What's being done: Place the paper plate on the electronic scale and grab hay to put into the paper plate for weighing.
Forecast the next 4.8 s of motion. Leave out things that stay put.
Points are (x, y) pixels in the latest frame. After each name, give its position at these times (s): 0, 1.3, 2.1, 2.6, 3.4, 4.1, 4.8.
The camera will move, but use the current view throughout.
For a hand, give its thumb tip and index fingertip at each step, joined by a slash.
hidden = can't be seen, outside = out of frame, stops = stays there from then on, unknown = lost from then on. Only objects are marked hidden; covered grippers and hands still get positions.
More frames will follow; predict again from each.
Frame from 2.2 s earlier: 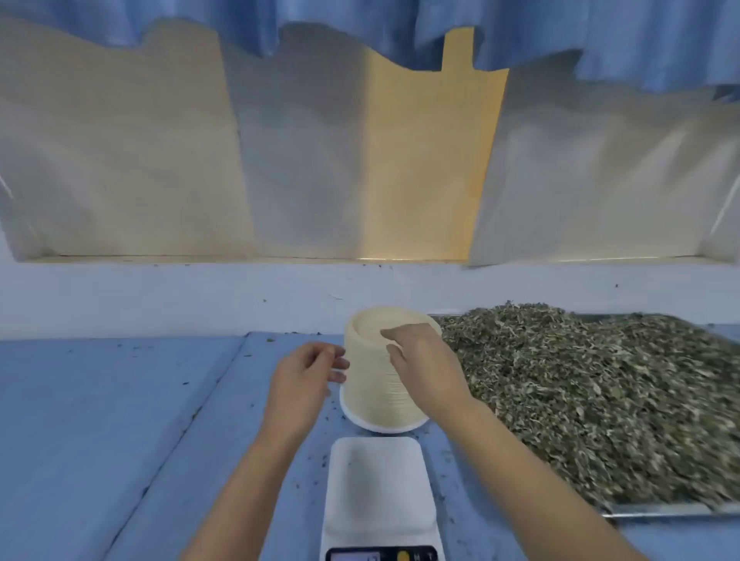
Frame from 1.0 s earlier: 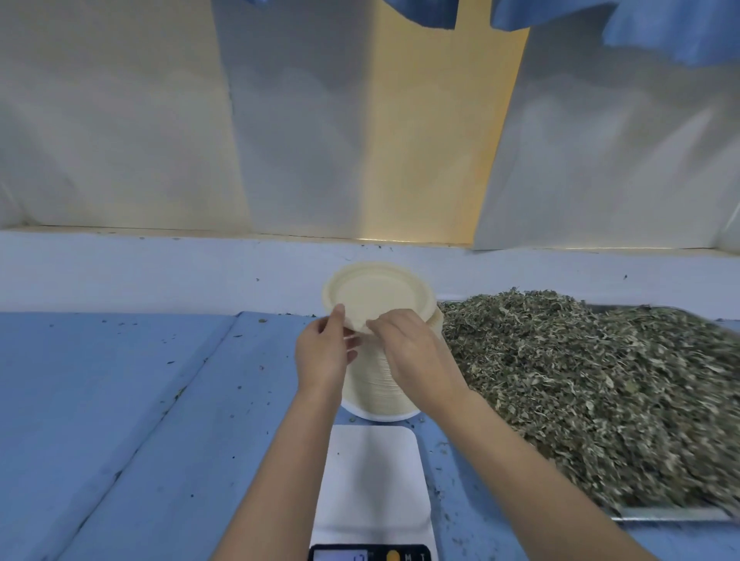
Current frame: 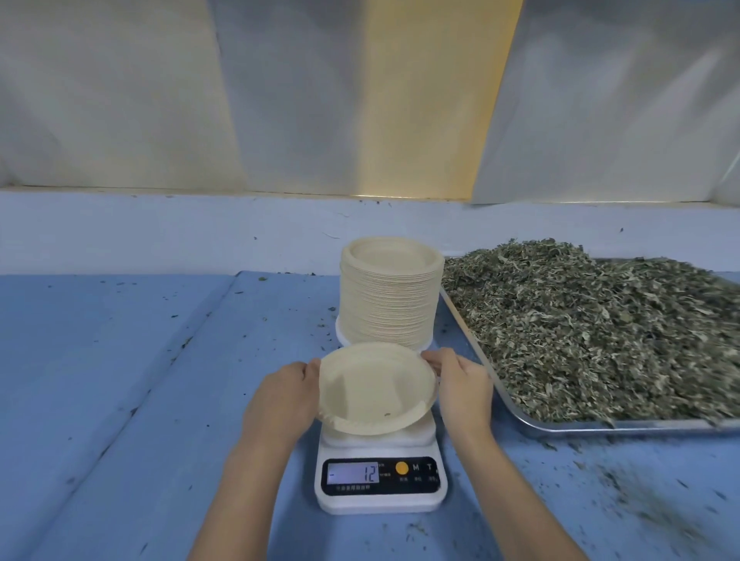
large handful of dried hay: hidden hidden (515, 341) (465, 319) (377, 377) (353, 383) (353, 383)
left hand: (308, 354)/(307, 394) (473, 335)/(496, 338) (497, 327)/(513, 320) (441, 307)/(470, 298) (308, 320)/(325, 314) (331, 319)/(359, 316) (354, 330)/(365, 322)
right hand: (441, 351)/(419, 351) (519, 374)/(512, 363) (531, 326)/(540, 319) (479, 303)/(484, 293) (362, 352)/(361, 358) (384, 312)/(359, 320) (397, 324)/(382, 317)

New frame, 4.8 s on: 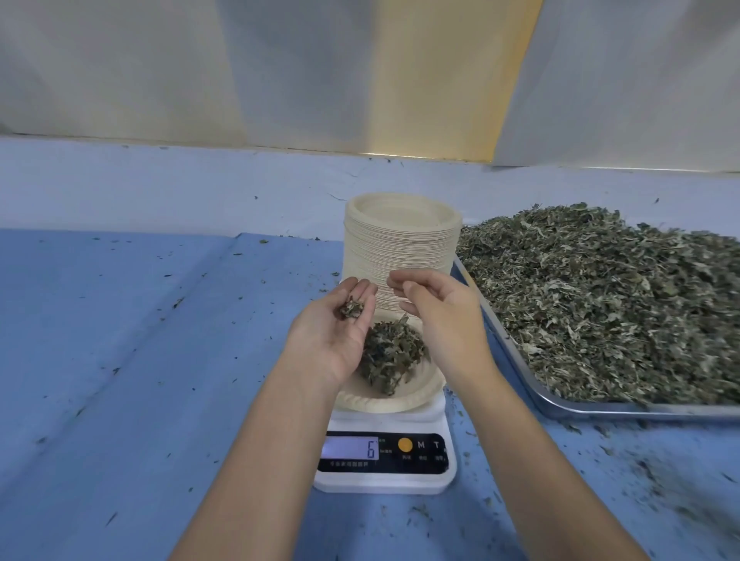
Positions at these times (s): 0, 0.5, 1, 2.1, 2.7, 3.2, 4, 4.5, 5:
small handful of dried hay: hidden hidden hidden (525, 322) (513, 315) (435, 269) (358, 291) (328, 295) (321, 288)
left hand: (356, 291)/(368, 282) (454, 283)/(452, 261) (496, 316)/(494, 299) (488, 313)/(509, 312) (489, 295)/(526, 291) (430, 245)/(452, 239) (358, 268)/(364, 263) (321, 279)/(324, 258) (318, 271)/(324, 250)
right hand: (405, 285)/(388, 275) (515, 316)/(500, 298) (529, 326)/(518, 311) (544, 324)/(533, 311) (517, 303)/(517, 293) (431, 261)/(431, 243) (361, 288)/(353, 272) (377, 280)/(372, 267) (375, 272)/(360, 274)

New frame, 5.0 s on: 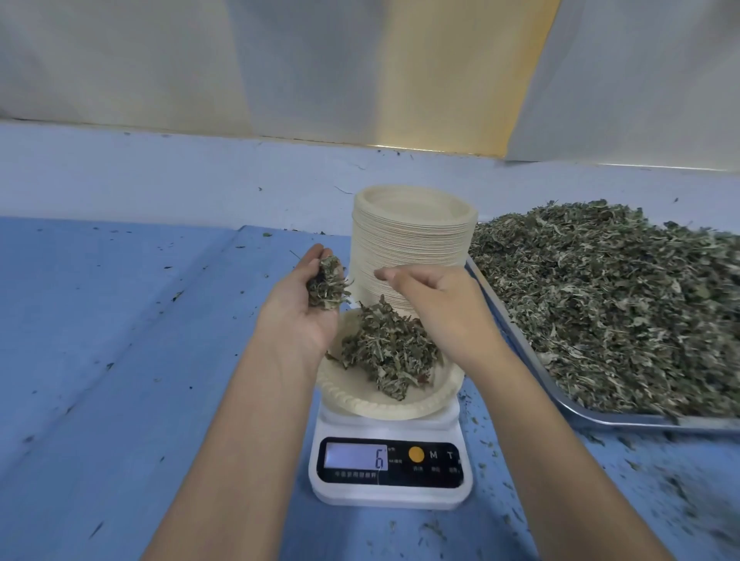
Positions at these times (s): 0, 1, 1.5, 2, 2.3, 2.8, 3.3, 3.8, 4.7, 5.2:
small handful of dried hay: (327, 283) (367, 298) (381, 284) (500, 282) (565, 303) hidden hidden hidden hidden hidden
small clump of dried hay: hidden hidden hidden hidden hidden hidden hidden hidden (372, 310) (367, 286)
left hand: (325, 264)/(331, 243) (367, 272)/(373, 250) (378, 269)/(374, 242) (484, 281)/(497, 252) (559, 309)/(568, 280) (592, 282)/(603, 288) (590, 286)/(611, 284) (486, 257)/(499, 235) (329, 268)/(349, 251) (343, 257)/(385, 255)
right hand: (386, 267)/(371, 269) (369, 283)/(373, 274) (389, 267)/(381, 255) (507, 277)/(504, 282) (567, 302)/(574, 305) (593, 313)/(585, 273) (576, 305)/(588, 270) (500, 276)/(492, 252) (362, 302)/(356, 291) (362, 286)/(361, 265)

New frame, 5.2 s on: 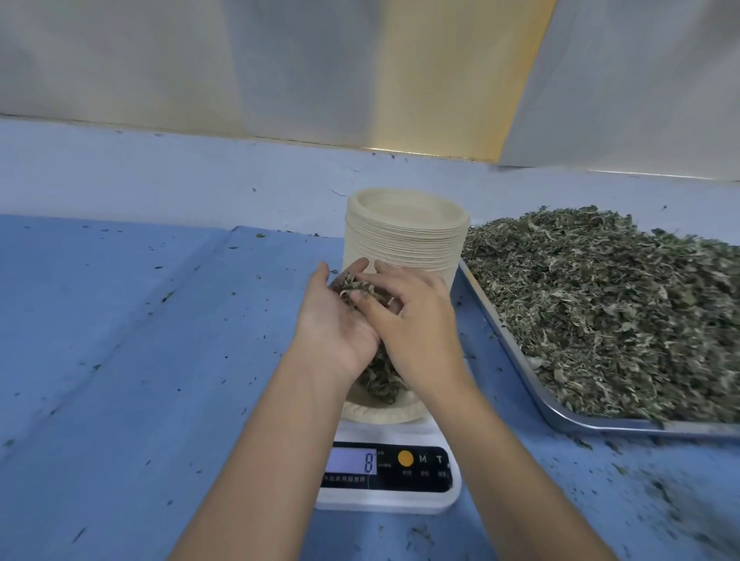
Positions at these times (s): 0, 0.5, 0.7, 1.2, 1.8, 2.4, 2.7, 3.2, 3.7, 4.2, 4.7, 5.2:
small clump of dried hay: (358, 289) (346, 299) (325, 292) (329, 294) (361, 290) (359, 295) (354, 296) (335, 292) (334, 295) (357, 294) (368, 304) (365, 294)
left hand: (335, 260)/(377, 258) (339, 277)/(353, 267) (321, 274)/(332, 262) (324, 271)/(336, 264) (357, 266)/(378, 258) (358, 269)/(375, 271) (356, 274)/(370, 270) (334, 271)/(350, 269) (335, 275)/(351, 271) (355, 276)/(370, 270) (375, 264)/(385, 270) (356, 281)/(359, 269)
right hand: (354, 289)/(353, 268) (382, 270)/(375, 264) (393, 270)/(386, 267) (371, 301)/(364, 281) (357, 299)/(362, 276) (374, 285)/(370, 269) (374, 280)/(366, 269) (377, 312)/(384, 312) (389, 334)/(385, 330) (389, 277)/(394, 264) (364, 296)/(362, 272) (394, 284)/(398, 269)

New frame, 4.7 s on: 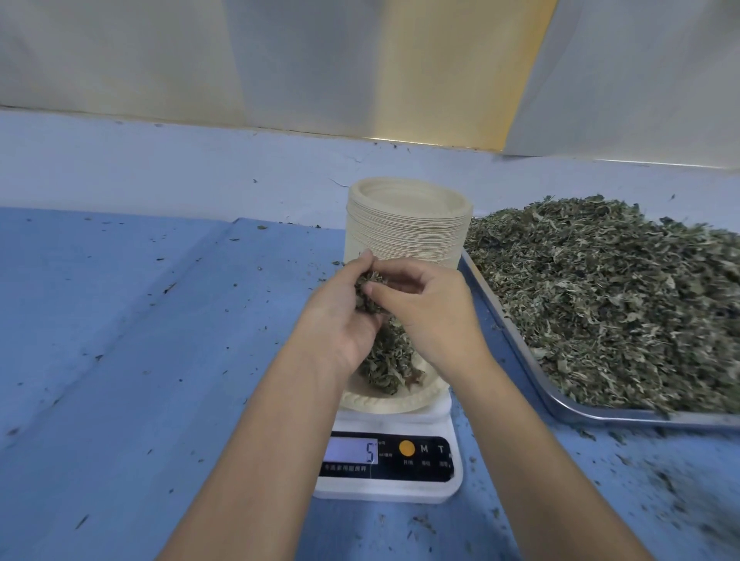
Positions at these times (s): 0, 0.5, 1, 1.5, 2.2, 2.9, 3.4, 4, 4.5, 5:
small clump of dried hay: (369, 294) (366, 284) (348, 277) (363, 285) (332, 277) (361, 291) (366, 289) (330, 287) (331, 289) (332, 270)
left hand: (376, 253)/(386, 259) (357, 270)/(360, 259) (345, 263)/(352, 253) (366, 265)/(379, 257) (340, 262)/(346, 251) (377, 269)/(391, 256) (377, 267)/(394, 254) (338, 271)/(350, 250) (340, 272)/(355, 254) (338, 247)/(347, 226)
right hand: (364, 285)/(363, 261) (396, 273)/(399, 258) (397, 282)/(385, 300) (361, 288)/(366, 257) (379, 282)/(380, 281) (363, 285)/(363, 260) (379, 278)/(379, 266) (397, 266)/(401, 255) (387, 271)/(381, 291) (389, 269)/(377, 265)

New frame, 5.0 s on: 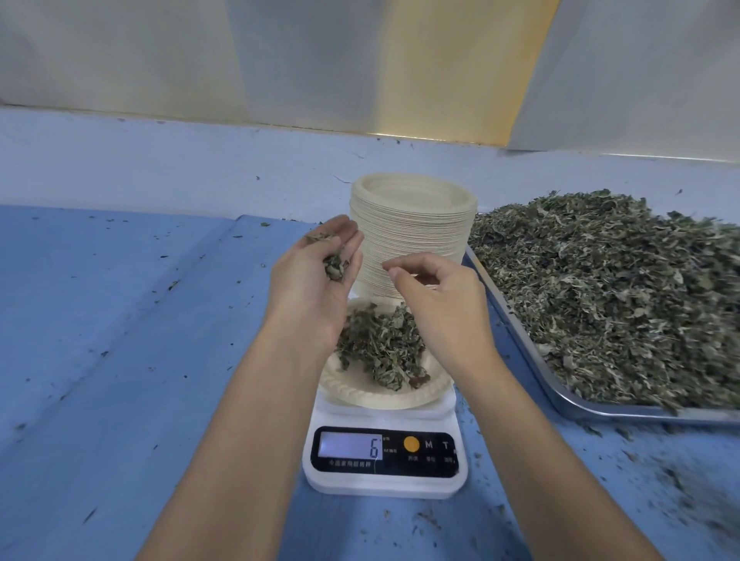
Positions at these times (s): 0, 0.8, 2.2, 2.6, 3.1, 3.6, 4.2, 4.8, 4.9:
small clump of dried hay: (335, 266) (363, 285) (376, 283) (349, 279) hidden hidden hidden hidden hidden
left hand: (341, 243)/(351, 222) (372, 258)/(394, 249) (375, 260)/(395, 249) (351, 256)/(369, 241) (544, 266)/(556, 247) (589, 234)/(600, 247) (435, 234)/(459, 228) (320, 289)/(338, 271) (320, 291)/(336, 272)
right hand: (393, 265)/(381, 261) (368, 279)/(368, 258) (396, 274)/(396, 260) (413, 270)/(398, 258) (551, 269)/(526, 268) (605, 280)/(598, 253) (477, 267)/(457, 245) (450, 301)/(423, 290) (448, 305)/(422, 292)

